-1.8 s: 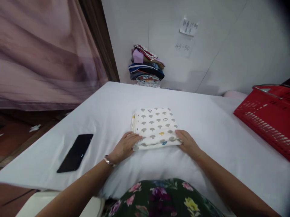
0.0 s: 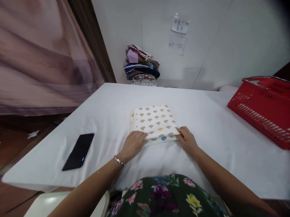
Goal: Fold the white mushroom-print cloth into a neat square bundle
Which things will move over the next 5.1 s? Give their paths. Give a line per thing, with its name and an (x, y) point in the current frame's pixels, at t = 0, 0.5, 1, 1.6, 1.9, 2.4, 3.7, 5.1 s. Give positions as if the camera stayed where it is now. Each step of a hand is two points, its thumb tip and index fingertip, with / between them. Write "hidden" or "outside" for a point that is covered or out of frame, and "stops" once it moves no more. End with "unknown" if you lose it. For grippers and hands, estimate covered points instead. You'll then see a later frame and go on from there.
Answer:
white mushroom-print cloth: (154, 123) (155, 127) (152, 127) (153, 126) (155, 126) (154, 126) (154, 118) (153, 116)
left hand: (144, 140)/(148, 136) (142, 145)/(147, 140) (140, 148)/(146, 142) (152, 124)/(151, 119) (148, 123)/(143, 115) (146, 117)/(139, 110) (136, 107)/(132, 104) (132, 131)/(131, 133)
right hand: (179, 135)/(176, 131) (180, 139)/(177, 134) (175, 135)/(171, 128) (157, 127)/(153, 119) (158, 120)/(159, 113) (154, 115)/(156, 108) (166, 108)/(171, 102) (165, 131)/(161, 129)

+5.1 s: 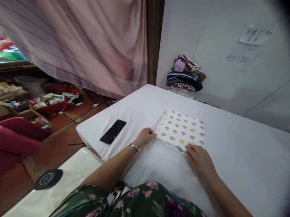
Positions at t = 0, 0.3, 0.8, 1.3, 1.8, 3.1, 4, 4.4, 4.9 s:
left hand: (156, 135)/(153, 136) (160, 133)/(156, 132) (163, 128)/(157, 131) (163, 123)/(160, 126) (163, 119)/(162, 121) (168, 114)/(165, 111) (164, 135)/(172, 135) (162, 138)/(170, 137) (156, 137)/(167, 133)
right hand: (190, 153)/(185, 147) (190, 154)/(185, 148) (188, 153)/(186, 148) (193, 150)/(191, 144) (190, 144)/(188, 139) (192, 128)/(193, 124) (199, 154)/(191, 144) (199, 157)/(193, 147) (199, 156)/(203, 146)

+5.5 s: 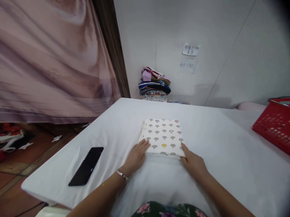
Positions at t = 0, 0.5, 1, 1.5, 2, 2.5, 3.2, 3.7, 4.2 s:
white mushroom-print cloth: (162, 137) (161, 137) (161, 137) (162, 137) (162, 137) (162, 139) (162, 138) (163, 138) (185, 151)
left hand: (141, 155)/(150, 145) (155, 143)/(151, 133) (158, 130)/(152, 123) (156, 130)/(152, 123) (148, 124)/(144, 121) (147, 126)/(140, 121) (147, 126)/(141, 122) (148, 127)/(144, 127) (162, 155)/(160, 155)
right hand: (185, 157)/(183, 145) (168, 144)/(171, 134) (163, 128)/(167, 121) (173, 123)/(175, 119) (172, 124)/(171, 125) (172, 132)/(170, 122) (180, 132)/(186, 126) (181, 150)/(182, 139) (212, 138)/(210, 133)

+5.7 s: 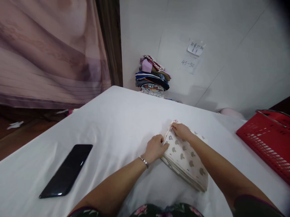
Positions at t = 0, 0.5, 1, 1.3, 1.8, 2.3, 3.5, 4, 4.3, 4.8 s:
white mushroom-print cloth: (185, 155) (185, 156) (185, 156) (186, 156) (183, 155) (186, 156) (185, 154) (184, 153) (176, 150) (173, 152)
left hand: (167, 145)/(163, 143) (164, 143)/(163, 147) (168, 146)/(166, 147) (169, 145)/(166, 147) (164, 143)/(161, 144) (169, 150)/(168, 148) (165, 146)/(161, 135) (167, 143)/(159, 134) (161, 156)/(154, 142) (150, 126)/(151, 125)
right hand: (173, 128)/(171, 127) (174, 126)/(171, 124) (176, 124)/(172, 123) (175, 124)/(173, 123) (174, 124)/(171, 123) (176, 125)/(173, 124) (183, 129)/(184, 122) (182, 128)/(184, 125) (167, 126)/(168, 120) (159, 121)/(159, 123)

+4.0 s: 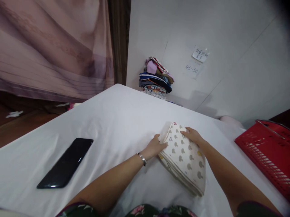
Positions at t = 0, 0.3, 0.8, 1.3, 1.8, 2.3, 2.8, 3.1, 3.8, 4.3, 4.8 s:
white mushroom-print cloth: (183, 156) (175, 152) (172, 154) (171, 153) (171, 153) (171, 152) (173, 153) (174, 152) (174, 153) (170, 149) (171, 151)
left hand: (167, 145)/(159, 135) (160, 156)/(154, 142) (151, 126)/(152, 125) (153, 126)/(153, 123) (153, 125)/(155, 123) (153, 124)/(156, 121) (152, 124)/(158, 123) (153, 125)/(159, 123) (152, 124)/(157, 123) (153, 124)/(157, 122) (151, 140)/(149, 143)
right hand: (182, 131)/(184, 128) (168, 128)/(168, 122) (161, 122)/(160, 124) (155, 124)/(157, 127) (156, 123)/(157, 125) (154, 124)/(154, 124) (179, 134)/(179, 129) (183, 138)/(186, 132) (180, 141)/(183, 133) (166, 158)/(164, 145) (163, 167)/(158, 154)

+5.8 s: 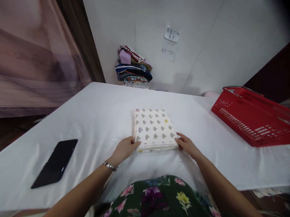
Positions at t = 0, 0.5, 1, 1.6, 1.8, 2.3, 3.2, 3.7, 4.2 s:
white mushroom-print cloth: (155, 128) (156, 130) (156, 134) (152, 134) (153, 133) (153, 134) (154, 134) (155, 132) (154, 132)
left hand: (139, 142)/(134, 146) (139, 139)/(133, 134) (147, 125)/(143, 116) (147, 121)/(141, 114) (148, 116)/(142, 110) (148, 118)/(142, 111) (146, 138)/(145, 127) (154, 156)/(157, 141) (152, 154)/(157, 141)
right hand: (176, 138)/(176, 133) (174, 137)/(174, 131) (164, 128)/(165, 117) (155, 125)/(159, 117) (154, 120)/(159, 112) (154, 120)/(160, 113) (167, 137)/(168, 128) (175, 130)/(173, 126) (168, 115)/(169, 112)

